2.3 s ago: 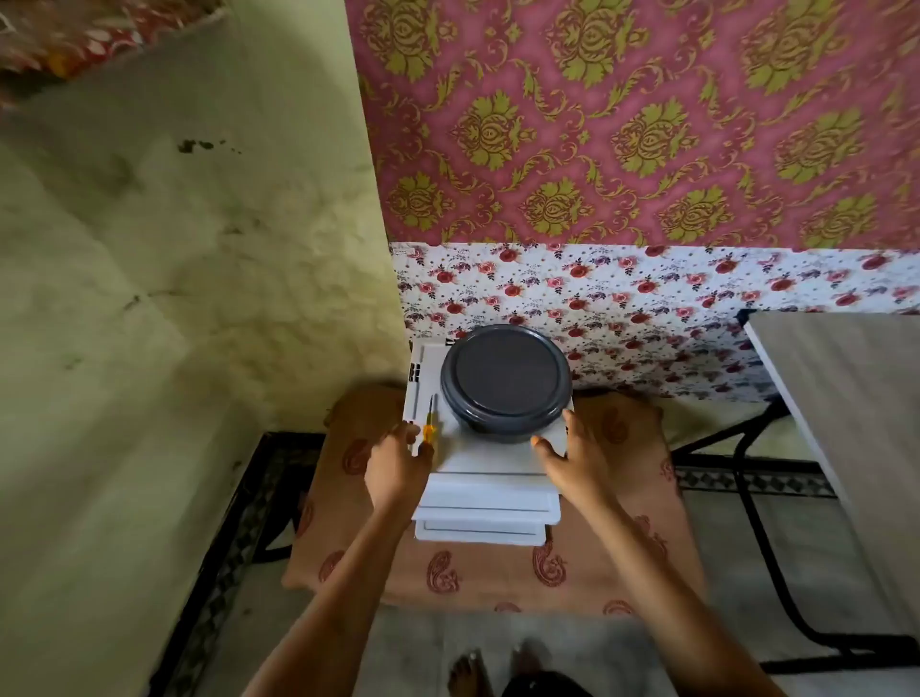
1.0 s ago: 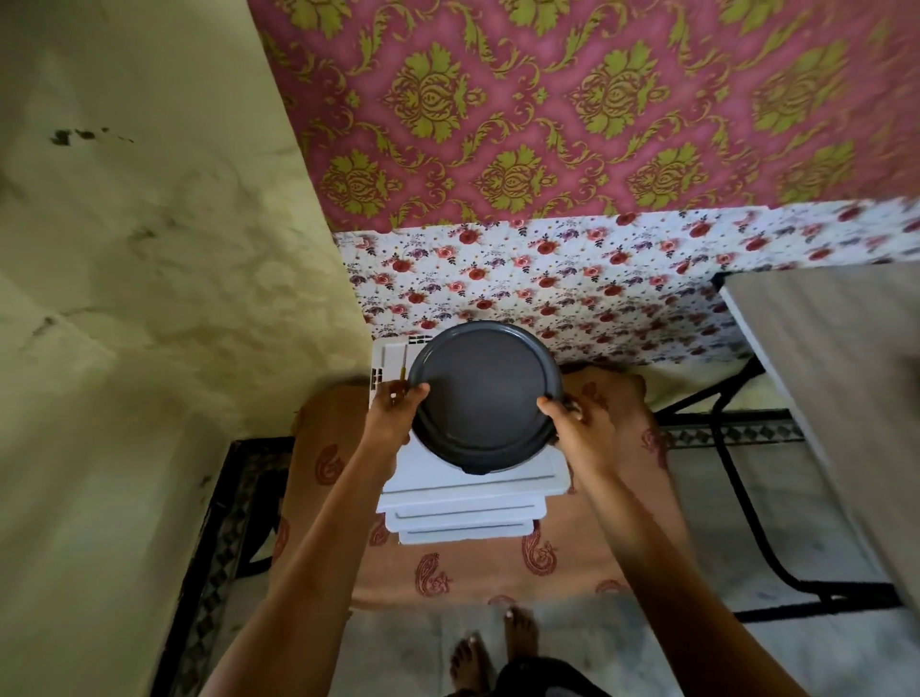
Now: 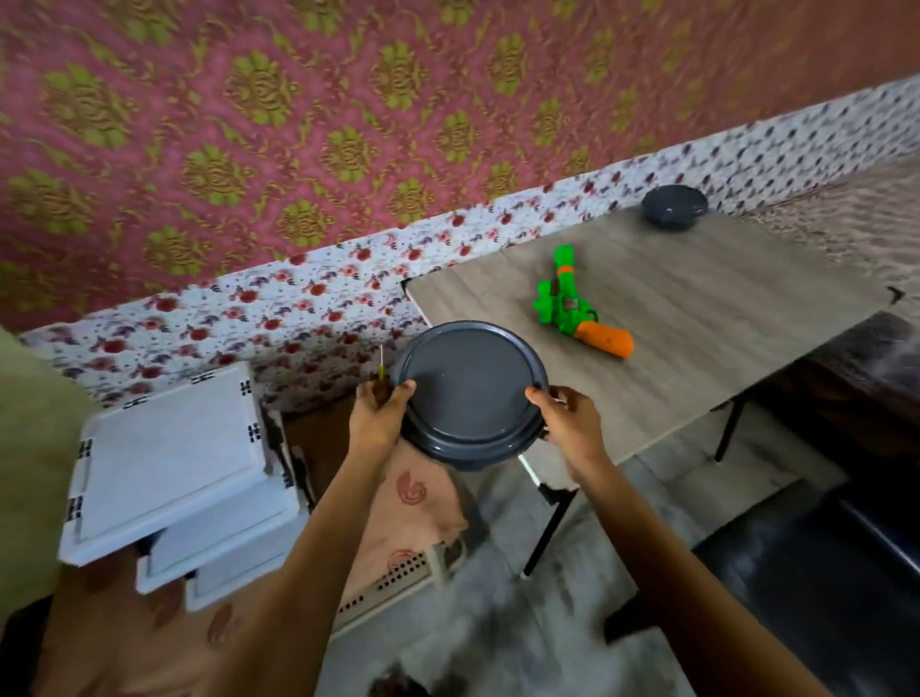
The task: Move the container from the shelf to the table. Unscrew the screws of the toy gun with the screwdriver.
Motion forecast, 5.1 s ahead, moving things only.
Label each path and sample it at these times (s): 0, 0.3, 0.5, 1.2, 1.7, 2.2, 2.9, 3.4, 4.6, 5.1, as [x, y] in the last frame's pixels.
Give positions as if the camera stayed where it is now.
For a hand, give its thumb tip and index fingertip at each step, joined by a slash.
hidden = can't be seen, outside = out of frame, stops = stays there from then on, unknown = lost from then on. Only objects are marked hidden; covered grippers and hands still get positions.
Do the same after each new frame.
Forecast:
round dark gray lidded container: [470, 392] [540, 372] [554, 347] [599, 286] [671, 243] [651, 222] [625, 223] [630, 231] stops
small yellow screwdriver: [381, 372] [452, 353] [474, 328] [531, 272] [611, 243] [606, 223] [581, 229] [619, 249] [564, 331] [586, 328]
green and orange toy gun: [571, 306] [571, 306] [571, 306] [571, 306] [571, 306] [571, 306] [571, 306] [571, 306] [521, 304] [531, 303]
left hand: [411, 380]/[394, 384] [482, 358]/[461, 361] [501, 334]/[483, 339] [553, 275]/[537, 284] [632, 243]/[621, 249] [619, 230]/[620, 232] [597, 218]/[581, 234] [619, 256]/[626, 251] [573, 336]/[566, 327] [591, 334]/[586, 323]
right hand: [525, 386]/[531, 397] [596, 364]/[595, 375] [607, 338]/[603, 347] [645, 279]/[642, 289] [704, 234]/[704, 239] [680, 220]/[679, 218] [653, 218]/[650, 221] [674, 253]/[671, 241] [626, 349]/[604, 341] [640, 341]/[616, 330]

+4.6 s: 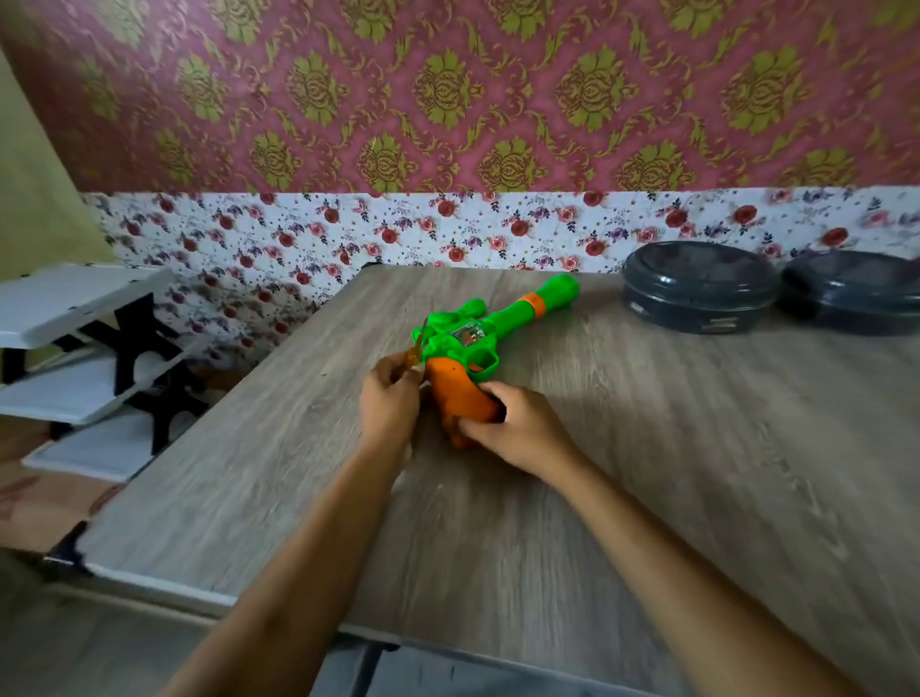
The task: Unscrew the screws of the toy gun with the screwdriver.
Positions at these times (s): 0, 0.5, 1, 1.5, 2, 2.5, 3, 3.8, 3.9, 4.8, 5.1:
small yellow screwdriver: [410, 358] [430, 363] [454, 360] [419, 329] [443, 338] [462, 348] [465, 351] [479, 358] [485, 359] stops
green and orange toy gun: [471, 336] [471, 343] [494, 345] [495, 292] [510, 288] [527, 267] [540, 266] [536, 273] [533, 274] stops
left hand: [421, 373]/[426, 358] [435, 379]/[438, 357] [449, 379]/[456, 358] [424, 338]/[410, 323] [448, 334]/[434, 310] [466, 341]/[438, 298] [468, 345]/[452, 305] [488, 356]/[470, 318] [478, 348]/[475, 315] [485, 350]/[495, 326] [478, 347]/[477, 317]
right hand: [448, 424]/[461, 406] [482, 424]/[488, 396] [485, 408]/[481, 401] [503, 406]/[495, 381] [523, 397]/[512, 360] [520, 388]/[525, 350] [520, 385]/[517, 348] stops

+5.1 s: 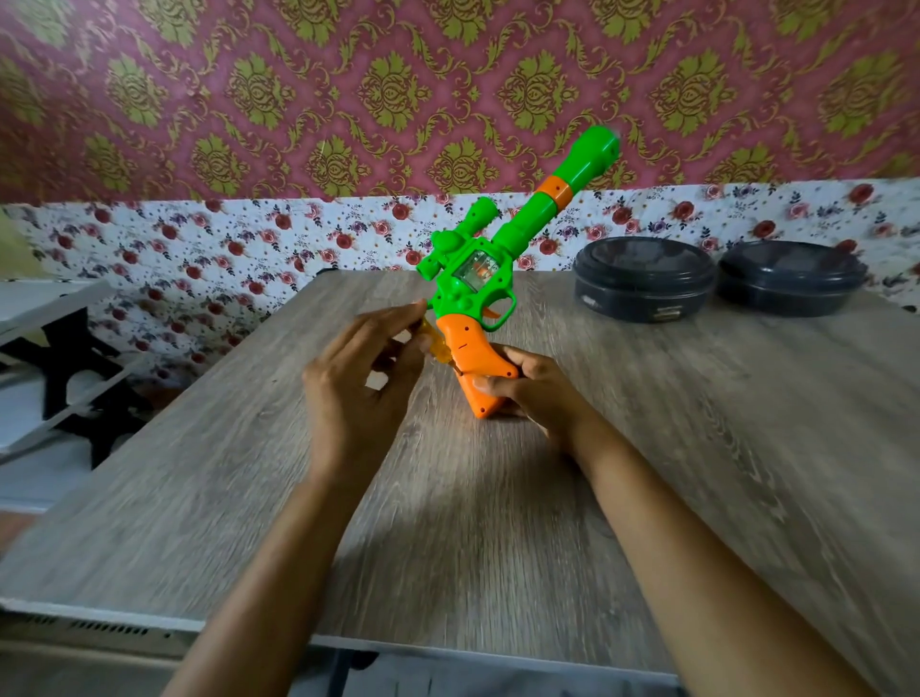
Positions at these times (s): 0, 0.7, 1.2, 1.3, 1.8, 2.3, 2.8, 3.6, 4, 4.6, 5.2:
small yellow screwdriver: [436, 345] [435, 343] [433, 353] [443, 351] [435, 361] [452, 346] [559, 332] [567, 335] [552, 349] [545, 351] [562, 344]
green and orange toy gun: [479, 270] [477, 272] [478, 271] [479, 272] [477, 270] [479, 266] [595, 248] [588, 254] [599, 253] [582, 261] [587, 266]
left hand: [424, 333]/[421, 302] [419, 334]/[420, 299] [440, 337]/[440, 319] [438, 341]/[448, 304] [440, 339]/[409, 325] [443, 331]/[455, 285] [550, 307]/[547, 273] [563, 325]/[561, 281] [553, 325]/[552, 307] [545, 326]/[515, 315] [574, 342]/[555, 327]
right hand: [475, 378]/[472, 344] [474, 378]/[473, 344] [477, 379]/[470, 346] [476, 379]/[471, 345] [477, 381]/[470, 344] [483, 384]/[479, 346] [587, 377]/[576, 333] [574, 375]/[570, 333] [586, 374]/[576, 332] [570, 379]/[571, 338] [580, 381]/[573, 344]

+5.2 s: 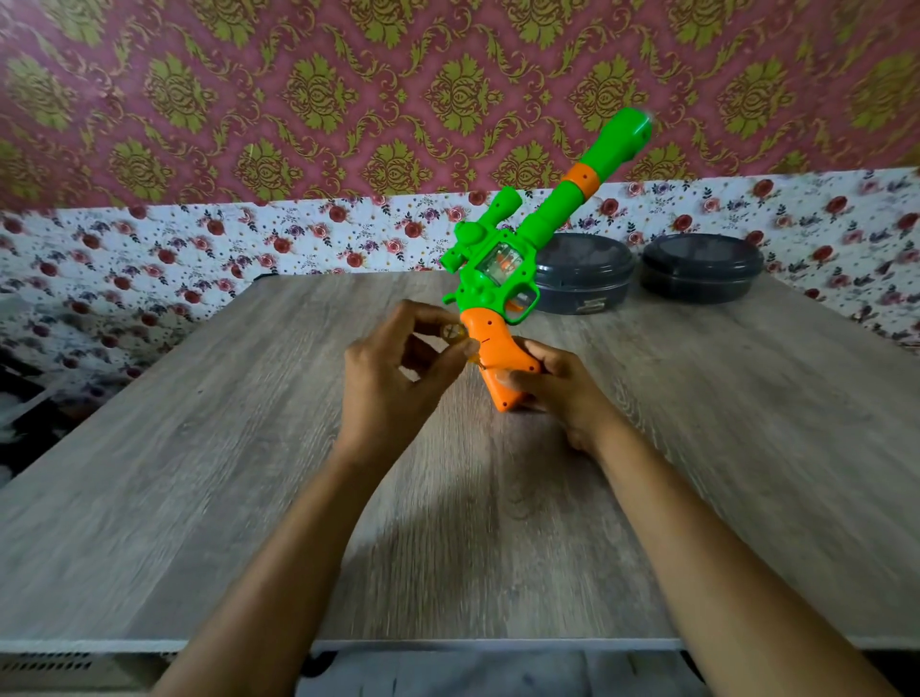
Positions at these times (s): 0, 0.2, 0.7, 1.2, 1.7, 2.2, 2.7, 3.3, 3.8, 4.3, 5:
small yellow screwdriver: [460, 339] [447, 350] [461, 336] [450, 347] [443, 346] [456, 341] [435, 348] [440, 347] [460, 334] [445, 346] [445, 353]
left hand: [470, 336]/[454, 323] [461, 336]/[431, 328] [455, 328]/[460, 282] [472, 338]/[469, 329] [472, 338]/[431, 332] [444, 328]/[461, 291] [454, 331]/[431, 316] [467, 337]/[426, 330] [473, 346]/[479, 316] [462, 338]/[451, 305] [470, 348]/[443, 335]

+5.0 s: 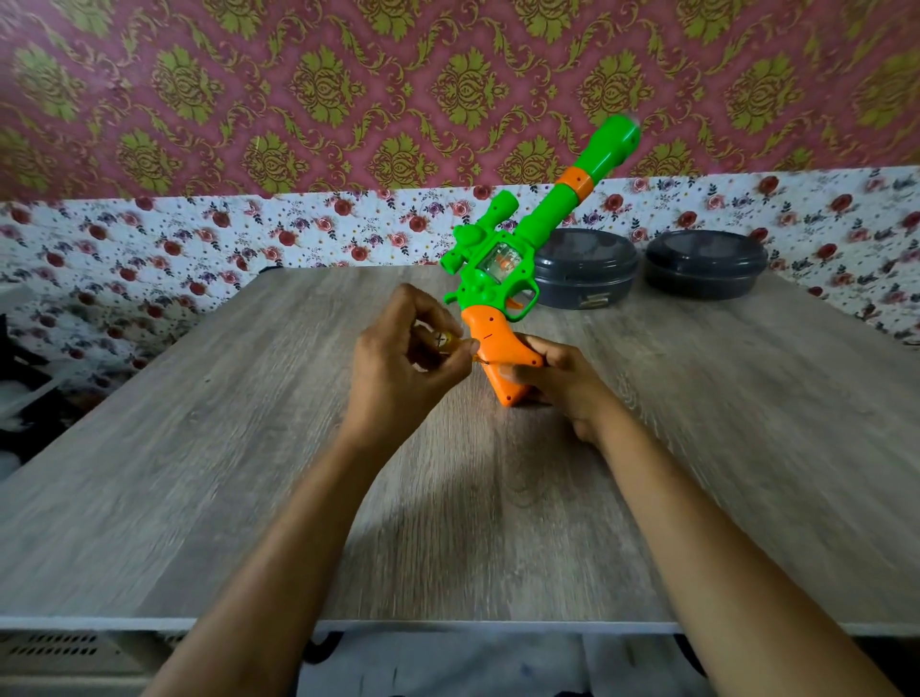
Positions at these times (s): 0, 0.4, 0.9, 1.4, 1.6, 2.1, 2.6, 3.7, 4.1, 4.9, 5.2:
small yellow screwdriver: [451, 343] [462, 337] [432, 323] [426, 404] [442, 401] [481, 410] [474, 405] [422, 301] [440, 313] stops
green and orange toy gun: [500, 262] [502, 262] [501, 262] [488, 250] [487, 235] [406, 280] [436, 254] [506, 247] [506, 261] stops
left hand: [476, 339]/[450, 325] [464, 339]/[476, 318] [425, 300]/[419, 295] [445, 361]/[455, 365] [465, 371]/[470, 372] [484, 356]/[498, 351] [477, 362]/[497, 357] [422, 282]/[396, 261] [445, 296]/[420, 244] stops
right hand: [503, 369]/[497, 333] [502, 367]/[496, 333] [502, 368]/[497, 333] [496, 365]/[490, 323] [503, 356]/[509, 309] [505, 387]/[490, 317] [512, 356]/[502, 293] [495, 346]/[494, 318] [491, 355]/[492, 328] stops

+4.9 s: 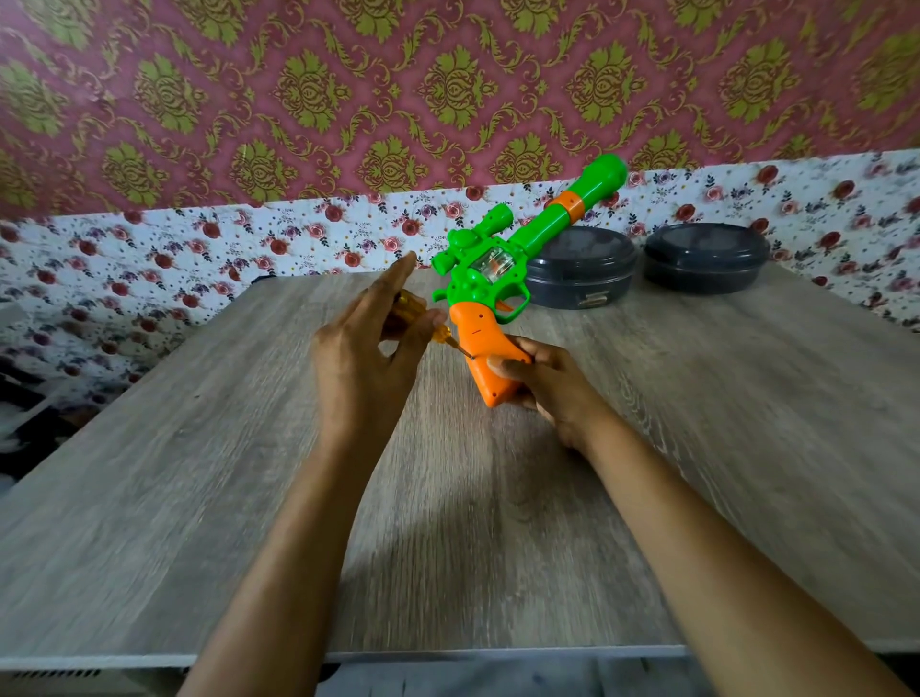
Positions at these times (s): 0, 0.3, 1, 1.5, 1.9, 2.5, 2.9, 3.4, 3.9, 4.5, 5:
small yellow screwdriver: [433, 325] [433, 324] [434, 321] [442, 324] [426, 343] [443, 325] [424, 335] [445, 320] [426, 323] [430, 321] [422, 326]
green and orange toy gun: [494, 264] [495, 265] [486, 267] [484, 269] [479, 268] [488, 269] [482, 270] stops
left hand: [439, 305]/[411, 253] [437, 304]/[409, 251] [453, 307]/[433, 277] [424, 300]/[425, 259] [450, 311]/[404, 310] [451, 311]/[435, 284] [458, 315]/[428, 307] [469, 322]/[442, 310] [446, 316]/[439, 295] [464, 324]/[428, 323] [458, 317]/[416, 317]

